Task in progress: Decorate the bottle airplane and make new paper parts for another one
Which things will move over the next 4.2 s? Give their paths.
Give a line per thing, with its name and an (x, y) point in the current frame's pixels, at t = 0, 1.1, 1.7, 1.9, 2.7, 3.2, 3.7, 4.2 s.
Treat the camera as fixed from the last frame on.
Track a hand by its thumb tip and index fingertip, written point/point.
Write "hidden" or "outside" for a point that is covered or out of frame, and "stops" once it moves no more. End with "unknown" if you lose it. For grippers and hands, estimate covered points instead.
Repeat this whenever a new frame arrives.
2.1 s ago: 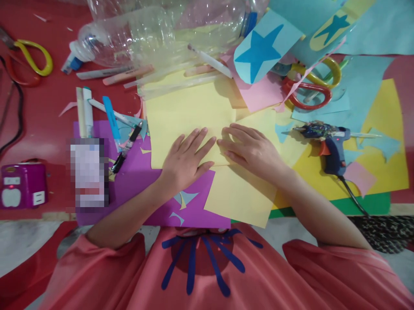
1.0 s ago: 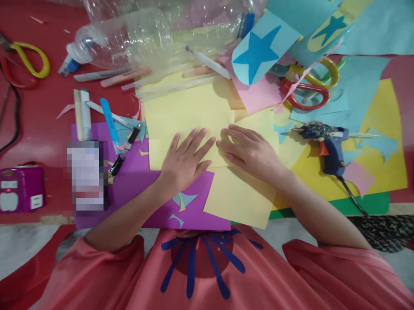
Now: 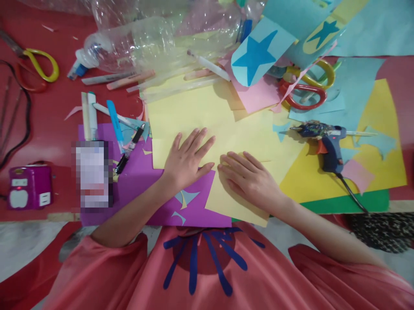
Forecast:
dark blue hot glue gun: (329, 140) (329, 140) (329, 140) (329, 140) (329, 140) (348, 142) (349, 147) (349, 147)
left hand: (211, 162)/(214, 137) (211, 162)/(215, 140) (196, 189)/(194, 165) (178, 191)/(176, 165) (170, 192)/(163, 168) stops
right hand: (228, 177)/(219, 169) (224, 191)/(218, 167) (236, 187)/(234, 164) (257, 185)/(256, 162) (308, 165)/(315, 155) (331, 164)/(362, 144) (280, 166)/(275, 148) (283, 158)/(273, 152)

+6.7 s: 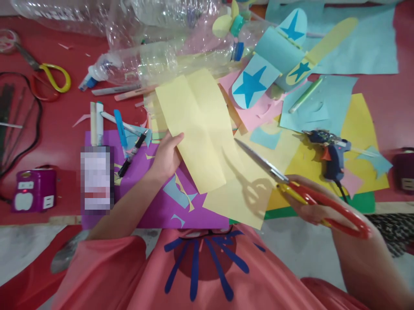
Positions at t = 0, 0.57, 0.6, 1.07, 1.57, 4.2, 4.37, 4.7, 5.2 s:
large pale yellow paper sheet: (204, 127) (209, 134) (210, 134) (216, 132) (222, 143) (172, 92) (172, 92) (172, 92) (168, 91)
large scissors with red and yellow handles: (291, 187) (259, 195) (258, 196) (232, 195) (258, 194) hidden (256, 208) stops
left hand: (185, 134)/(186, 123) (186, 140)/(197, 126) (187, 141)/(198, 126) (195, 142)/(209, 149) (199, 156)/(199, 154) (156, 129)/(165, 125) (158, 130)/(165, 122) (157, 130)/(164, 126) (160, 130)/(164, 127)
right hand: (294, 206)/(277, 184) (265, 218)/(269, 225) (263, 219)/(268, 226) (230, 215)/(223, 193) (242, 222)/(235, 191) unknown

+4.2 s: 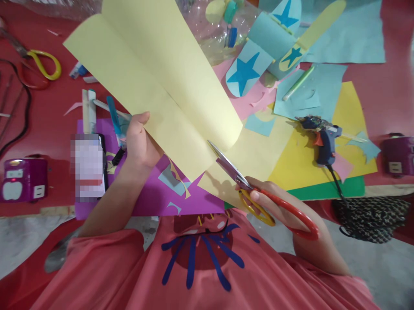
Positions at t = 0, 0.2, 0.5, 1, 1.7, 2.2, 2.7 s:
large pale yellow paper sheet: (165, 77) (166, 78) (166, 78) (162, 76) (169, 79) (169, 86) (164, 79)
large scissors with red and yellow handles: hidden (250, 189) (249, 189) (248, 188) (250, 188) (252, 186) (244, 182)
left hand: (150, 114)/(158, 108) (151, 114)/(158, 105) (151, 114)/(157, 109) (153, 114)/(157, 109) (179, 129)/(179, 122) (183, 133)/(182, 130) (183, 135)/(181, 133)

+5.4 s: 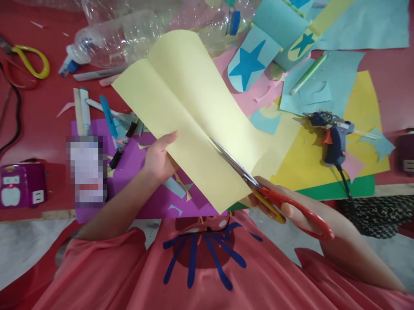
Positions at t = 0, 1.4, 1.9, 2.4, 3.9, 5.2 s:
large pale yellow paper sheet: (197, 116) (197, 116) (202, 116) (200, 117) (205, 124) (214, 133)
large scissors with red and yellow handles: (260, 189) (255, 186) (253, 183) (248, 181) hidden (247, 179)
left hand: (176, 132)/(182, 126) (172, 129)/(177, 120) (183, 135)/(191, 130) (180, 136)/(187, 121) (180, 134)/(186, 126) (178, 133)/(187, 129)
right hand: (276, 205)/(258, 206) (268, 204)/(256, 200) (266, 199)/(235, 192) (259, 193)/(235, 191) unknown

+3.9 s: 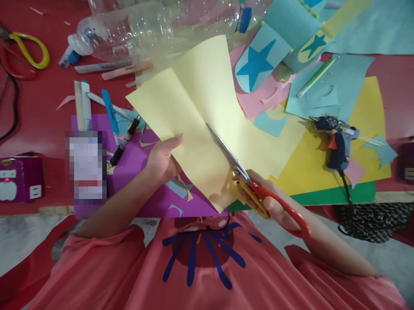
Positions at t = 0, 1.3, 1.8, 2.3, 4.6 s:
large pale yellow paper sheet: (211, 123) (219, 133) (220, 134) (222, 136) (242, 144)
large scissors with red and yellow handles: hidden (252, 182) (248, 180) (246, 179) (241, 173)

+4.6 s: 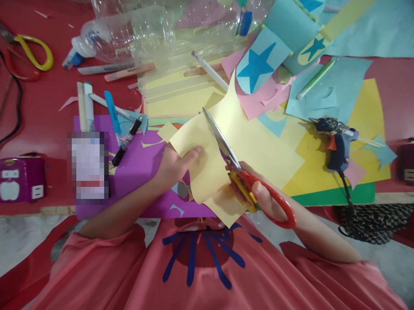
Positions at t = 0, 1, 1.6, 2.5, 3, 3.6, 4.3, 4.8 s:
large pale yellow paper sheet: (243, 145) (246, 145) (252, 145) (252, 145) (244, 142) (250, 152) (235, 145) (234, 150)
pale yellow paper strip: hidden hidden (193, 162) (181, 160) stops
large scissors with red and yellow handles: (242, 174) hidden hidden (266, 105) (267, 105) (267, 104) (269, 101) (271, 98)
left hand: (202, 145)/(202, 140) (198, 145)/(198, 136) (181, 135)/(178, 128) (196, 115)/(204, 106) (211, 107)/(209, 100) (236, 118)/(220, 124) (188, 134)/(197, 120) (186, 143)/(198, 127)

